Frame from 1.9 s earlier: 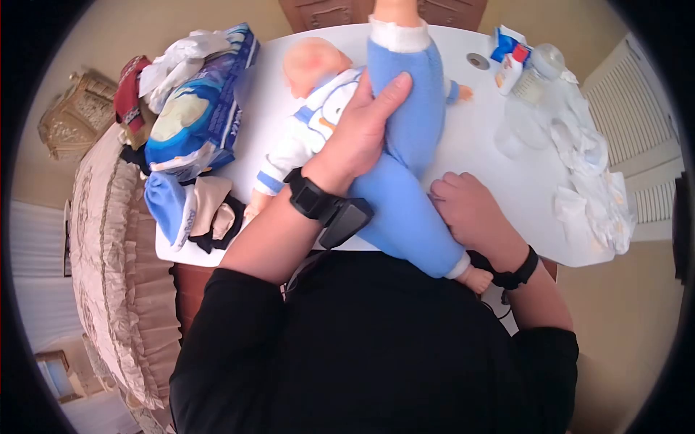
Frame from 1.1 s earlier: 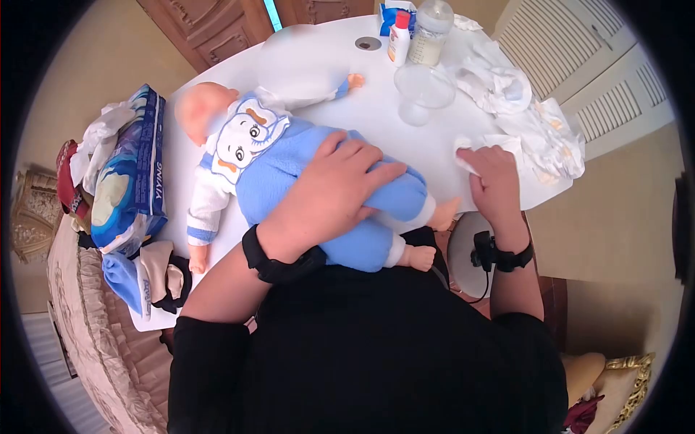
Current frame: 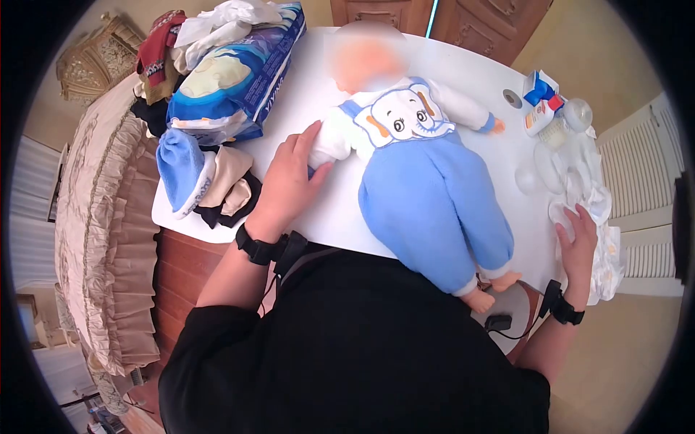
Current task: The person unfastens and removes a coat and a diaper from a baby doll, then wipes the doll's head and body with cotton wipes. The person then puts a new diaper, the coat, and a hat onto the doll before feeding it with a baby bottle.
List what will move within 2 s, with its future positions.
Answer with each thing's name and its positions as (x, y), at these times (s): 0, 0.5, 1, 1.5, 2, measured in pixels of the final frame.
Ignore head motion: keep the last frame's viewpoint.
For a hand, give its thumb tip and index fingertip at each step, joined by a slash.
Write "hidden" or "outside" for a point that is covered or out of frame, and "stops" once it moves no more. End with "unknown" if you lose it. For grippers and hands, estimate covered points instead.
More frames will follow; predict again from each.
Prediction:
left hand: (327, 167)/(319, 124) (324, 164)/(314, 127) (290, 131)/(314, 141) (310, 100)/(318, 99) (325, 79)/(356, 90)
right hand: (561, 228)/(568, 211) (585, 229)/(591, 216) (457, 138)/(460, 130) (425, 89)/(416, 112) (425, 98)/(421, 112)

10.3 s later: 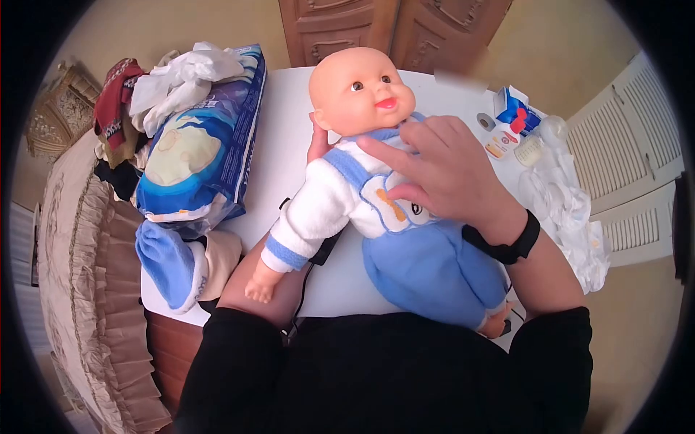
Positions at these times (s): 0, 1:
right hand: (395, 194)/(371, 147) (365, 176)/(346, 130)

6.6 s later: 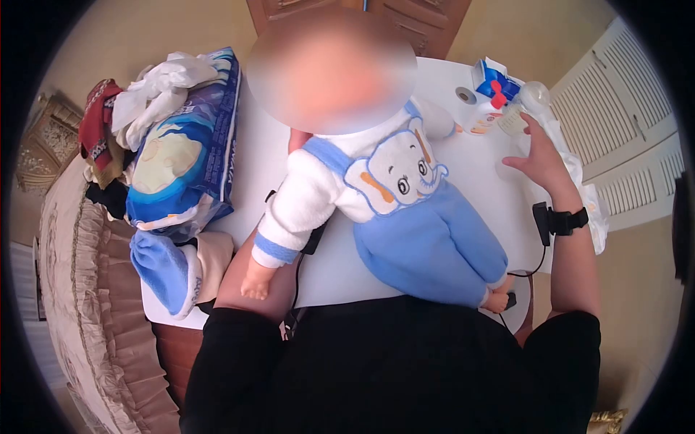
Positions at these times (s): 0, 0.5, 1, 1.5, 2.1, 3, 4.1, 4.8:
baby doll in blue and white outfit: hidden hidden (396, 203) (394, 202) (395, 201) (397, 201) hidden (404, 190)
right hand: (507, 162)/(522, 115) (480, 102)/(466, 53) (401, 71)/(380, 42) (412, 77)/(390, 52) (424, 83)/(398, 74) (415, 107)/(396, 96) (386, 166)/(390, 119) (429, 101)/(431, 73)

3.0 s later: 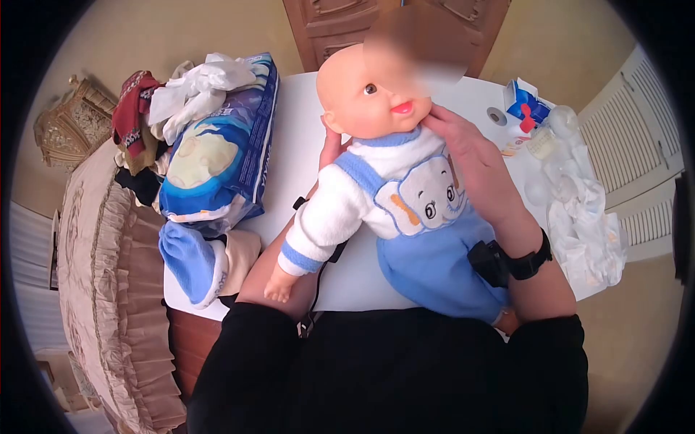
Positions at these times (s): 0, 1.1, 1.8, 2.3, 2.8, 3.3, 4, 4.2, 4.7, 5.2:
baby doll in blue and white outfit: (421, 219) hidden (427, 209) (428, 192) (426, 186) (426, 184) (423, 188) (422, 185) (418, 183) (418, 175)
right hand: (444, 132)/(427, 119) (413, 187)/(419, 143) (459, 124)/(462, 96) (441, 125)/(441, 100) (434, 130)/(435, 110) (430, 133)/(428, 120) (427, 140)/(428, 126) (436, 140)/(437, 121) (450, 166)/(452, 134) (449, 175)/(451, 141)

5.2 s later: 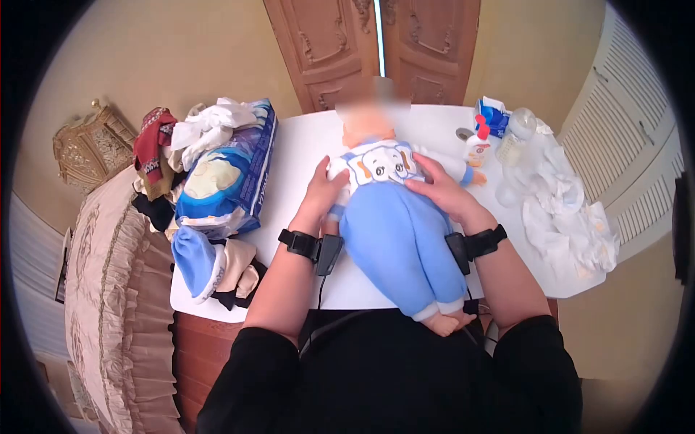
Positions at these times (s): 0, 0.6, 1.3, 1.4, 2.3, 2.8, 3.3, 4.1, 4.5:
left hand: (349, 173)/(329, 160) (369, 191)/(343, 159) (333, 158)/(324, 138) (323, 148)/(316, 134) (380, 169)/(379, 169) (375, 175)/(375, 161) (376, 178)/(379, 160) (378, 176)/(380, 162) (378, 178)/(380, 167)
right hand: (407, 182)/(412, 157) (405, 183)/(400, 159) (441, 161)/(421, 162) (441, 160)/(419, 162) (446, 157)/(448, 141) (483, 139)/(470, 98) (484, 142)/(476, 121) (477, 138)/(484, 130) (479, 137)/(485, 131)

